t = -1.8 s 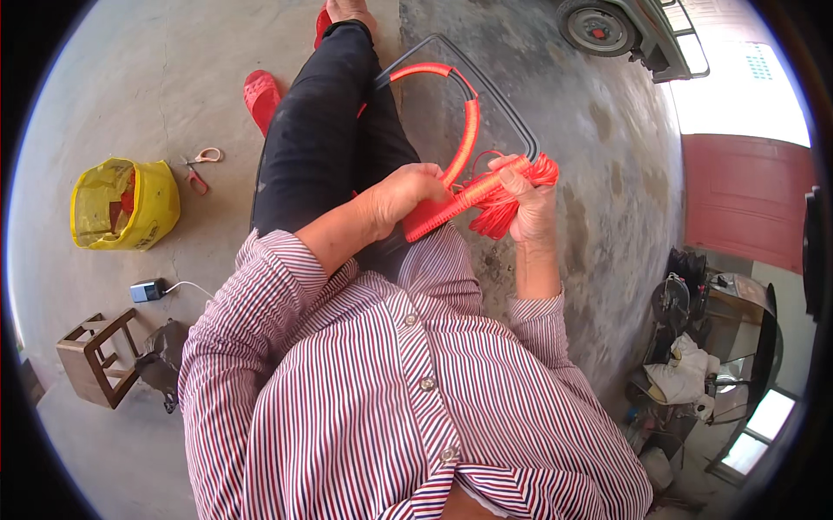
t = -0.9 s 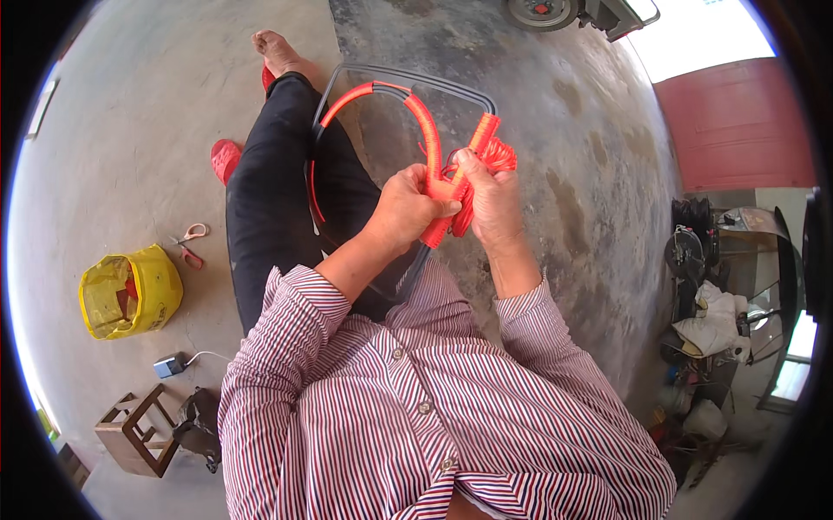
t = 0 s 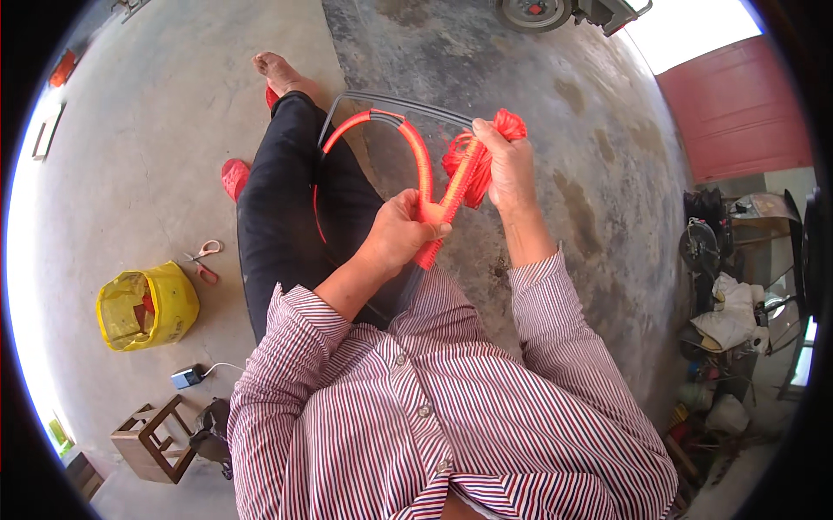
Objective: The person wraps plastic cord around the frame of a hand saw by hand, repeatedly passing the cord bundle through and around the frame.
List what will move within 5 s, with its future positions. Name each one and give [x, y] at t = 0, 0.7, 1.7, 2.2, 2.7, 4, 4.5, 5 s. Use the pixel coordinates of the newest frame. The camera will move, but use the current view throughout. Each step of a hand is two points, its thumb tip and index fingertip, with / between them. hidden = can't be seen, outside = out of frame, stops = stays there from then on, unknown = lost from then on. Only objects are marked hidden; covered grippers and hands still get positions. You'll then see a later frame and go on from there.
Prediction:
metal frame partly wrapped in red cord: [393, 192] [390, 200] [363, 220] [361, 221] [359, 221] [362, 215] [353, 196] [358, 217]
bundle of red plastic cord: [479, 156] [479, 189] [451, 224] [370, 221] [322, 192] [438, 235] [439, 271] [395, 229]
left hand: [447, 228]/[439, 207] [434, 245]/[425, 223] [360, 210]/[353, 206] [357, 199]/[374, 185] [309, 205]/[322, 190] [389, 230]/[382, 221] [395, 221]/[382, 204] [355, 192]/[365, 209]
right hand: [482, 123]/[471, 130] [475, 157]/[468, 158] [449, 197]/[440, 196] [447, 207]/[395, 206] [433, 183]/[412, 187] [431, 219]/[421, 216] [434, 280]/[432, 274] [386, 220]/[377, 201]

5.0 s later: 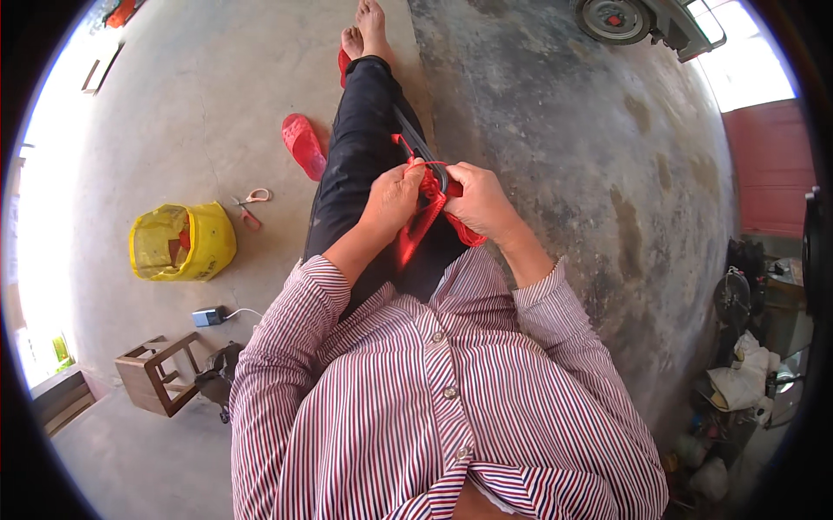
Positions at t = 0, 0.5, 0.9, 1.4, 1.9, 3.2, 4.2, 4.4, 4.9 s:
metal frame partly wrapped in red cord: [419, 188] [426, 195] [421, 192] [426, 187] [426, 187] [432, 178] [420, 208] [420, 208] [423, 193]
bundle of red plastic cord: [453, 208] [565, 147] [589, 273] [485, 262] [375, 182] [423, 356] [437, 187] [471, 161] [554, 288]
left hand: [420, 164]/[427, 182] [434, 163]/[438, 177] [422, 148]/[428, 180] [492, 272]/[490, 247] [405, 182]/[405, 174] [457, 206]/[445, 195] [422, 157]/[425, 168] [433, 155]/[431, 177] [412, 150]/[420, 181]
right hand: [445, 197]/[440, 177] [588, 152]/[573, 131] [596, 257]/[579, 258] [504, 234]/[474, 241] [452, 192]/[450, 166] [428, 335]/[364, 302] [448, 192]/[451, 169] [497, 159]/[497, 146] [585, 230]/[566, 229]

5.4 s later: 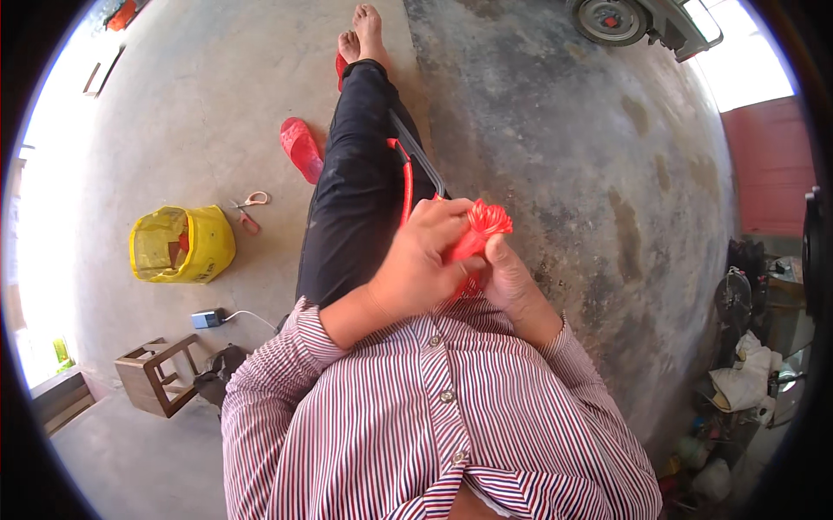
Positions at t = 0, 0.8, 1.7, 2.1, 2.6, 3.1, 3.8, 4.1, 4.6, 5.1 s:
metal frame partly wrapped in red cord: [416, 175] [416, 175] [416, 175] [416, 175] [416, 188] [416, 188] [420, 192] [420, 192] [422, 182] [404, 148]
bundle of red plastic cord: [474, 240] [452, 177] [565, 346] [440, 211] [587, 122] [625, 237] [367, 175] [440, 181] [580, 311] [595, 347]
left hand: [476, 258]/[478, 222] [430, 201]/[423, 183] [441, 182]/[439, 170] [410, 167]/[412, 184] [423, 167]/[429, 190] [428, 173]/[426, 195] [388, 182]/[396, 170] [420, 193]/[418, 173] [445, 206]/[438, 203] [450, 176]/[441, 162]
right hand: [500, 231]/[456, 215] [474, 178]/[475, 159] [611, 313]/[589, 301] [437, 196]/[433, 177] [623, 127]/[601, 106] [642, 224]/[620, 213] [447, 186]/[443, 168] [466, 186]/[463, 162] [633, 279]/[598, 245] [613, 324]/[593, 265]

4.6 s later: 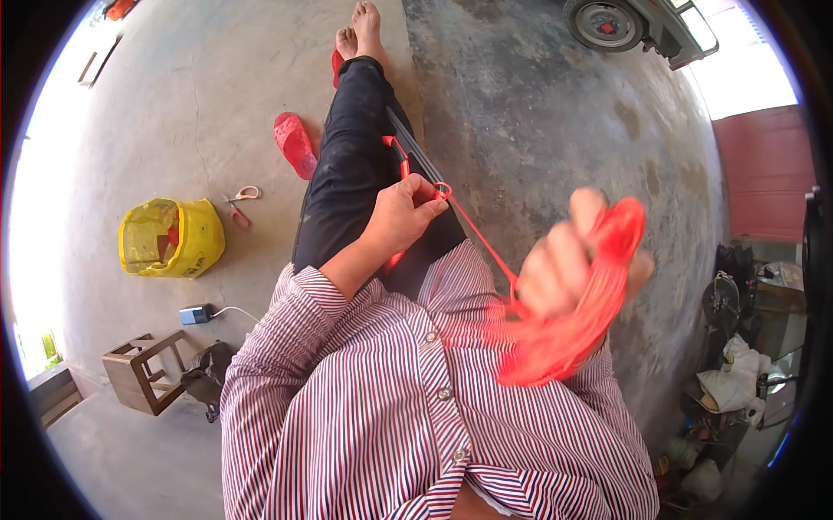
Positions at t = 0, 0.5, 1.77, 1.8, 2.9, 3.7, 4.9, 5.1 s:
metal frame partly wrapped in red cord: [416, 179] [401, 144] [412, 191] [414, 192] [415, 190] [423, 163] [412, 157] [412, 157]
bundle of red plastic cord: [579, 305] [596, 338] [597, 263] [592, 265] [375, 179] [577, 213] [466, 195] [431, 188]
left hand: [439, 204]/[431, 201] [446, 174]/[437, 160] [402, 152]/[411, 181] [403, 153]/[412, 182] [393, 192]/[399, 182] [443, 213]/[435, 212] [424, 165]/[420, 168] [412, 167]/[407, 181]
right hand: [630, 275]/[596, 242] [612, 317]/[595, 259] [632, 227]/[606, 210] [625, 229]/[600, 215] [436, 197]/[434, 180] [601, 196]/[577, 174] [475, 208]/[466, 188] [440, 199]/[435, 177]

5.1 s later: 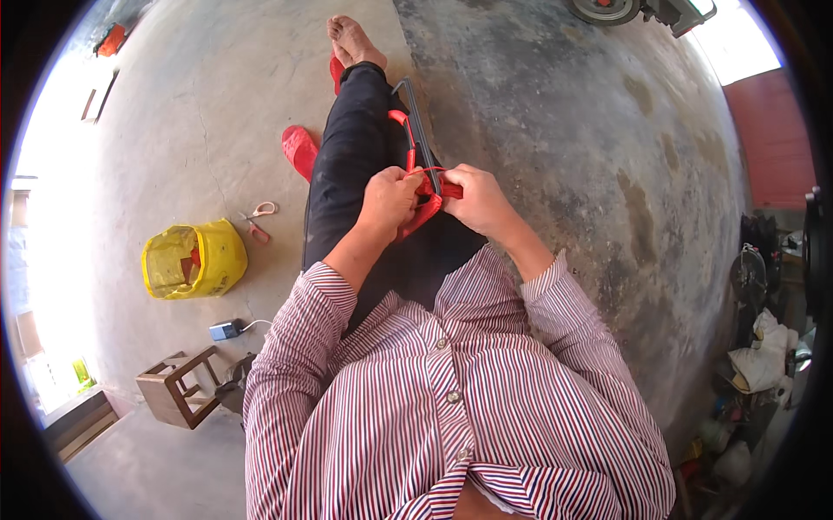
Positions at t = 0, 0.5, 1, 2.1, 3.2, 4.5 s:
bundle of red plastic cord: [442, 188] [453, 169] [589, 249] [376, 171] [500, 224] [442, 199]
left hand: [420, 170]/[418, 184] [422, 154]/[419, 168] [418, 155]/[437, 182] [394, 179]/[408, 166] [450, 220]/[447, 216] [437, 175]/[431, 181]
right hand: [452, 199]/[445, 177] [465, 180]/[466, 149] [607, 205]/[587, 211] [492, 178]/[476, 160] [487, 205]/[477, 203] [444, 212]/[443, 181]

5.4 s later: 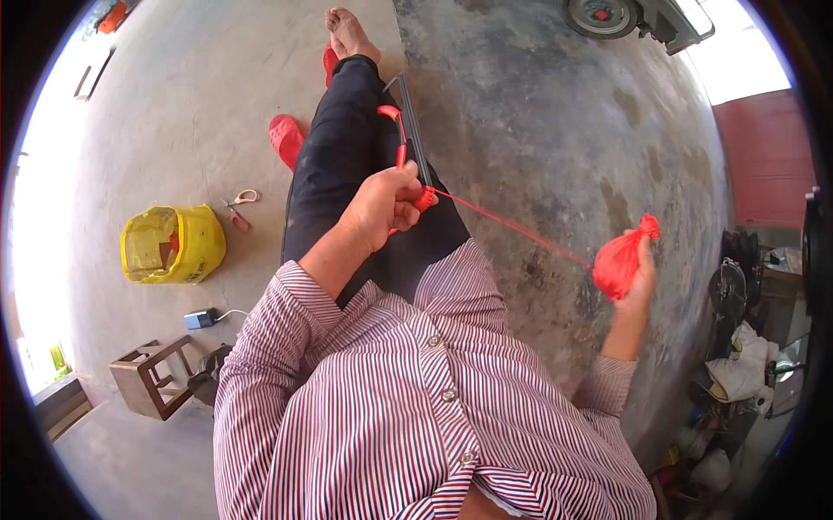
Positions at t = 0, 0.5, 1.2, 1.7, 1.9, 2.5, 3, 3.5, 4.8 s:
metal frame partly wrapped in red cord: [407, 156] [418, 136] [418, 136] [412, 161] [422, 167] [421, 171] [419, 169] [407, 141] [411, 168]
bundle of red plastic cord: [622, 259] [438, 219] [425, 182] [603, 213] [484, 217] [473, 226] [513, 228] [531, 256] [676, 250]
left hand: [411, 160]/[413, 187] [420, 195]/[431, 177] [409, 189]/[407, 174] [430, 204]/[404, 158] [434, 216]/[410, 165] [435, 213]/[411, 166] [436, 214]/[415, 166] [443, 215]/[448, 157] [426, 202]/[422, 206]
right hand: [641, 238]/[625, 229] [483, 195]/[449, 203] [434, 194]/[435, 174] [621, 197]/[611, 177] [486, 205]/[476, 186] [452, 213]/[452, 209] [500, 217]/[502, 207] [532, 256]/[524, 234] [691, 248]/[671, 231]

